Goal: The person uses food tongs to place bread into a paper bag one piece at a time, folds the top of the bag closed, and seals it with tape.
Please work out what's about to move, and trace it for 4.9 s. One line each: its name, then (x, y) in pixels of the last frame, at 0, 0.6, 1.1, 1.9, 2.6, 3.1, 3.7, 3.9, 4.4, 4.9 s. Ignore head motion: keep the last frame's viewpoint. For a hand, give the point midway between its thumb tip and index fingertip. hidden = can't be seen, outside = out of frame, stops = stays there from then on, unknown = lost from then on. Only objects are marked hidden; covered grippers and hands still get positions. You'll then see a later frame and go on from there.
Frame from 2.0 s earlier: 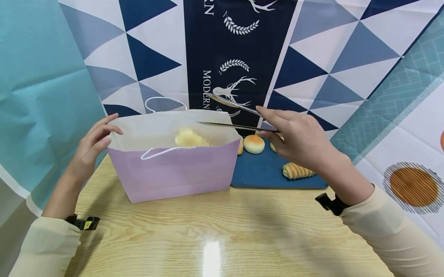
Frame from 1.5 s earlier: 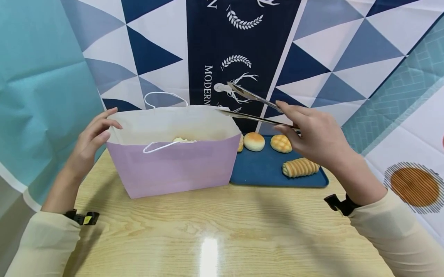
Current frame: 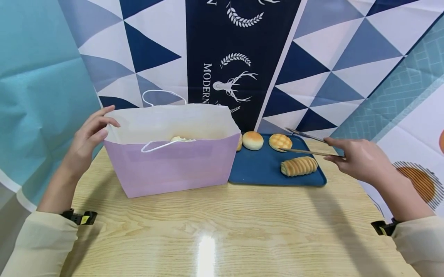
metal food tongs: (311, 145) (320, 162) (324, 167) (323, 164) (318, 161) (318, 160) (319, 150) (319, 143) (313, 130) (305, 118)
striped spiral bread roll: (299, 166) (299, 166) (299, 166) (298, 164) (296, 159) (296, 158) (295, 146) (294, 138) (291, 121) (275, 105)
right hand: (332, 149) (339, 165) (344, 169) (340, 166) (336, 162) (336, 162) (343, 155) (344, 149) (343, 137) (330, 127)

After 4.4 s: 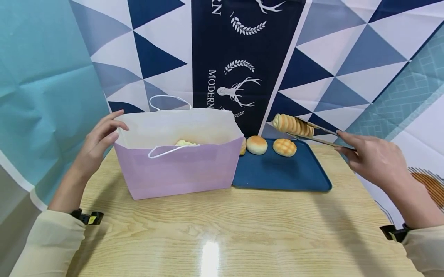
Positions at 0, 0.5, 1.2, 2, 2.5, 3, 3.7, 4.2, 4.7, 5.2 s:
metal food tongs: (316, 134) (308, 123) (256, 108) (208, 114) (194, 119) (189, 116) (230, 97) (265, 90) (270, 104) (258, 127)
striped spiral bread roll: (293, 125) (276, 110) (223, 97) (174, 111) (163, 121) hidden hidden hidden hidden hidden
right hand: (346, 141) (332, 131) (284, 116) (233, 116) (217, 119) (214, 116) (253, 102) (287, 97) (289, 110) (276, 132)

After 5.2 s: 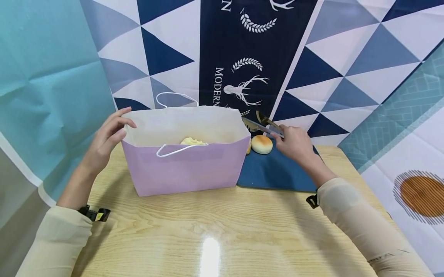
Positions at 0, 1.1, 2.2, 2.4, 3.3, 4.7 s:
metal food tongs: (265, 127) (255, 142) (255, 145) (256, 144) (261, 135) (266, 100)
flat golden pastry: (248, 147) hidden hidden hidden (254, 137) (249, 97)
right hand: (282, 131) (267, 150) (266, 152) (267, 152) (274, 144) (283, 114)

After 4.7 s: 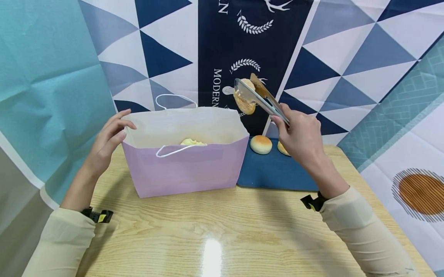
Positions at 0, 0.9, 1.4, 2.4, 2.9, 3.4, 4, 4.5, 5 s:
metal food tongs: (264, 100) (228, 104) (215, 115) (215, 108) (248, 92) (280, 94) (288, 114) (281, 131) (273, 141)
flat golden pastry: (245, 97) (210, 104) (193, 115) hidden hidden hidden hidden hidden hidden
right hand: (281, 113) (253, 118) (239, 124) (241, 120) (271, 110) (299, 108) (305, 123) (299, 139) (291, 148)

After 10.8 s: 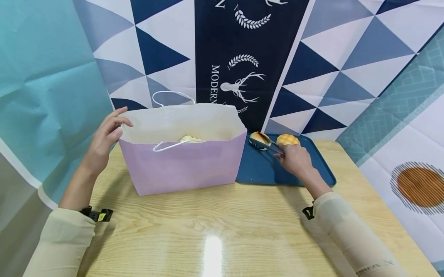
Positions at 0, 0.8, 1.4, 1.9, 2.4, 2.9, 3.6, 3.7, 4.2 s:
metal food tongs: (269, 145) (272, 140) (274, 125) (275, 111) (259, 109) (241, 116) (248, 110) (254, 108) (275, 106)
smooth round bun: (260, 141) (262, 136) (261, 117) (258, 100) (237, 96) (219, 104) hidden hidden hidden
right hand: (284, 153) (289, 149) (291, 137) (290, 122) (280, 120) (265, 126) (272, 122) (275, 121) (294, 120)

